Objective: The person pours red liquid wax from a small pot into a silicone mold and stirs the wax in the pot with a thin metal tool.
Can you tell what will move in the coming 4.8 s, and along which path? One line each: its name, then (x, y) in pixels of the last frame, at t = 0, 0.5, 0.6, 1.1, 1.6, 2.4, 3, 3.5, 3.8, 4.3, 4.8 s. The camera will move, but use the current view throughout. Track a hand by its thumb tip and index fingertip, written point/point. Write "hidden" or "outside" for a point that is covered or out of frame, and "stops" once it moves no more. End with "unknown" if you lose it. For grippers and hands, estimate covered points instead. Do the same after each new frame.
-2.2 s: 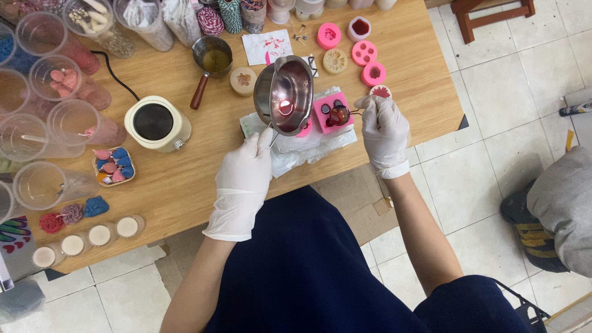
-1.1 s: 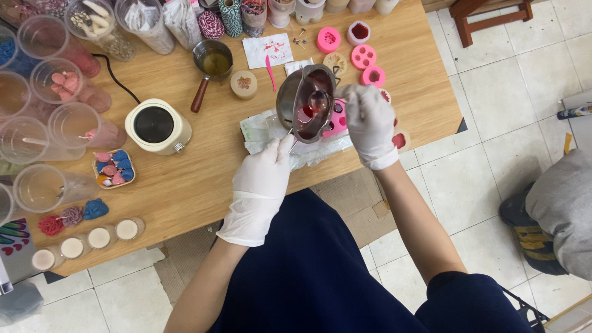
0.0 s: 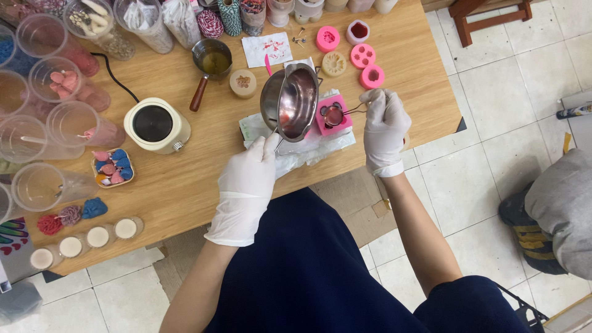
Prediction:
stainless steel melting pot with wire handle: (290, 102) (285, 102) (286, 102) (287, 103) (300, 111) (278, 102) (278, 104) (263, 107) (176, 111) (134, 114) (129, 114)
small metal spoon: (336, 114) (337, 117) (337, 115) (335, 112) (304, 129) (338, 115) (344, 121) (319, 120) (174, 122) (139, 117) (146, 110)
left hand: (276, 139)/(267, 138) (272, 141)/(265, 144) (272, 141)/(263, 139) (273, 142)/(265, 141) (288, 148)/(278, 155) (266, 140)/(260, 147) (267, 143)/(261, 152) (238, 142)/(249, 163) (165, 161)/(188, 174) (147, 156)/(170, 164) (138, 152)/(153, 157)
right hand: (378, 94)/(368, 98) (356, 114)/(353, 113) (350, 117)/(350, 115) (364, 109)/(360, 112) (335, 105)/(326, 109) (356, 123)/(355, 121) (351, 137)/(347, 137) (331, 115)/(323, 112) (215, 137)/(209, 130) (153, 131)/(152, 124) (164, 141)/(166, 113)

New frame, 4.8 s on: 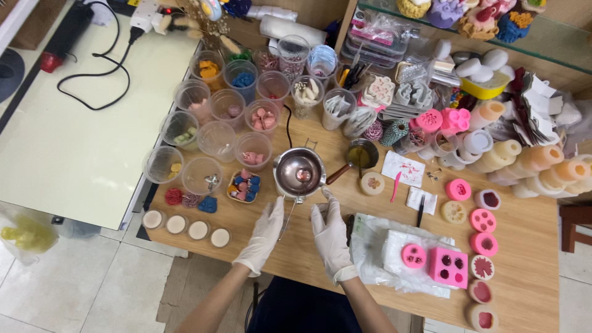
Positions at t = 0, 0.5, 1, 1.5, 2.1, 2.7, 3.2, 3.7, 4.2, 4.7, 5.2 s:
clear plastic cup of red wax pieces: (274, 89) (274, 89) (279, 92) (284, 85) (303, 153) (293, 159) (261, 158) (241, 164) (243, 168) (246, 167) (265, 174)
left hand: (279, 200)/(278, 204) (268, 237)/(257, 230) (300, 234)/(291, 215) (246, 133)/(269, 134) (268, 129)/(291, 133) (262, 140)/(277, 142) (223, 146)/(243, 148) (203, 147)/(223, 141) (205, 151)/(230, 144) (209, 150)/(233, 145) (230, 154)/(253, 151)
right hand: (312, 210)/(323, 191) (320, 159)/(322, 143) (289, 105)/(285, 99) (292, 121)/(290, 104) (293, 153)/(291, 142) (274, 157)/(274, 148) (311, 148)/(305, 146) (295, 172)/(293, 168) (298, 172)/(293, 171) (301, 173)/(295, 167) (290, 158)/(285, 146)

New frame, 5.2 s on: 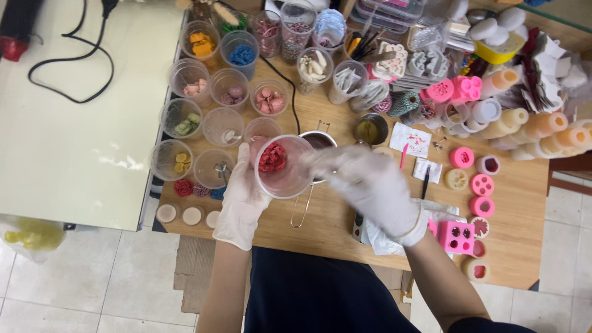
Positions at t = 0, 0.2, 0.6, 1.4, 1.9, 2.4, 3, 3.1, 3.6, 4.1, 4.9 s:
clear plastic cup of red wax pieces: (281, 165) (299, 168) (289, 165) (247, 168) (265, 173) (291, 190) (278, 189) (260, 184) (227, 186) (278, 183) (292, 39)
left hand: (242, 145)/(266, 140) (265, 146)/(276, 141) (251, 145)/(268, 143) (210, 155)/(239, 145) (231, 151)/(261, 145) (268, 162)/(286, 164) (253, 167)/(268, 167) (236, 165)/(258, 163) (198, 172)/(223, 165) (236, 174)/(259, 170) (225, 151)/(252, 150)
right hand: (322, 159)/(315, 146) (309, 176)/(301, 162) (334, 175)/(327, 160) (344, 135)/(349, 131) (406, 148)/(406, 134) (290, 191)/(287, 180) (298, 203)/(298, 194) (314, 202)/(311, 190) (315, 171)/(312, 161) (286, 219)/(281, 141) (294, 66)/(282, 9)

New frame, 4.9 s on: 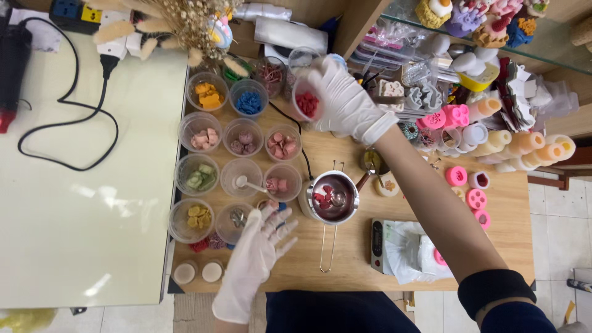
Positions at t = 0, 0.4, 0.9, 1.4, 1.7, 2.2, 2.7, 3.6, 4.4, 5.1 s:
clear plastic cup of red wax pieces: (312, 97) (285, 105) (289, 113) (284, 117) stops
thin pink plastic tool: (407, 188) (407, 188) (407, 188) (407, 188) (407, 188) (407, 188) (403, 178) (490, 166) (542, 290) (515, 264)
left hand: (252, 215)/(275, 206) (256, 219)/(275, 214) (257, 221)/(275, 216) (273, 216)/(290, 215) (294, 216)/(310, 215) (342, 219)/(351, 220) (383, 239)/(385, 235) (433, 272)/(435, 267) (434, 278)/(435, 278) (431, 294)/(429, 295)
right hand: (315, 122)/(302, 71) (301, 116)/(272, 80) (297, 121)/(275, 91) (310, 124)/(299, 94) (375, 229)/(378, 199) (558, 207)/(562, 194) (399, 181)/(400, 180) (485, 175)/(477, 167) (523, 283)/(521, 277) (501, 265)/(499, 259)

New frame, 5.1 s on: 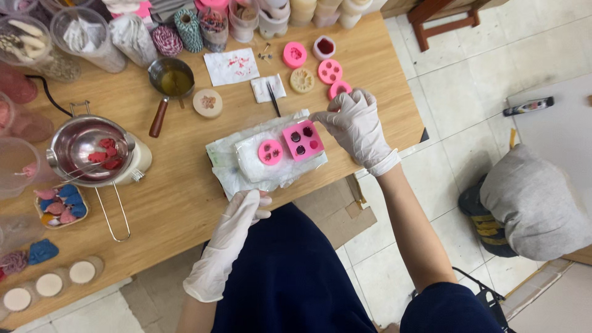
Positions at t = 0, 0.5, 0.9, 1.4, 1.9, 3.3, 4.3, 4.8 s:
thin pink plastic tool: (319, 117) (325, 114) (325, 114) (328, 112) (330, 112) (109, 150) (283, 126) (306, 151)
left hand: (252, 195)/(265, 196) (251, 201)/(262, 200) (254, 201)/(265, 198) (254, 202)/(264, 201) (254, 202)/(264, 201) (137, 214)/(99, 201) (138, 206)/(89, 203) (198, 205)/(166, 191)
right hand: (322, 125)/(313, 119) (314, 127)/(312, 124) (314, 128)/(314, 125) (316, 126)/(311, 121) (321, 126)/(312, 123) (121, 143)/(110, 140) (305, 130)/(298, 118) (311, 152)/(309, 150)

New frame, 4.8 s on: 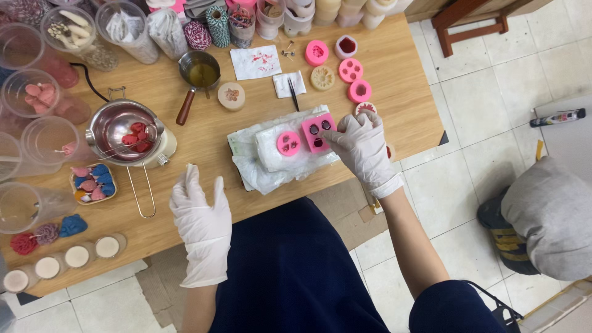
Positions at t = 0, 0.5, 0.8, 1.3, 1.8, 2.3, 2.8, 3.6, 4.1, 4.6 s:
thin pink plastic tool: (324, 137) (324, 138) (325, 138) (325, 139) (333, 135) (339, 134) (319, 131) (144, 109) (165, 116) (187, 122)
left hand: (219, 182)/(191, 166) (267, 195)/(256, 178) (263, 193)/(251, 177) (262, 194)/(249, 179) (263, 195)/(252, 181) (264, 197)/(254, 184) (255, 193)/(245, 181) (102, 175)/(86, 177) (133, 168)/(110, 166) (184, 184)/(149, 176)
right hand: (328, 140)/(327, 137) (329, 140)/(327, 138) (331, 142)/(328, 140) (336, 142)/(325, 139) (339, 140)/(338, 137) (343, 145)/(337, 131) (329, 141)/(326, 128) (158, 113)/(160, 105) (125, 109)/(128, 99) (200, 127)/(197, 116)

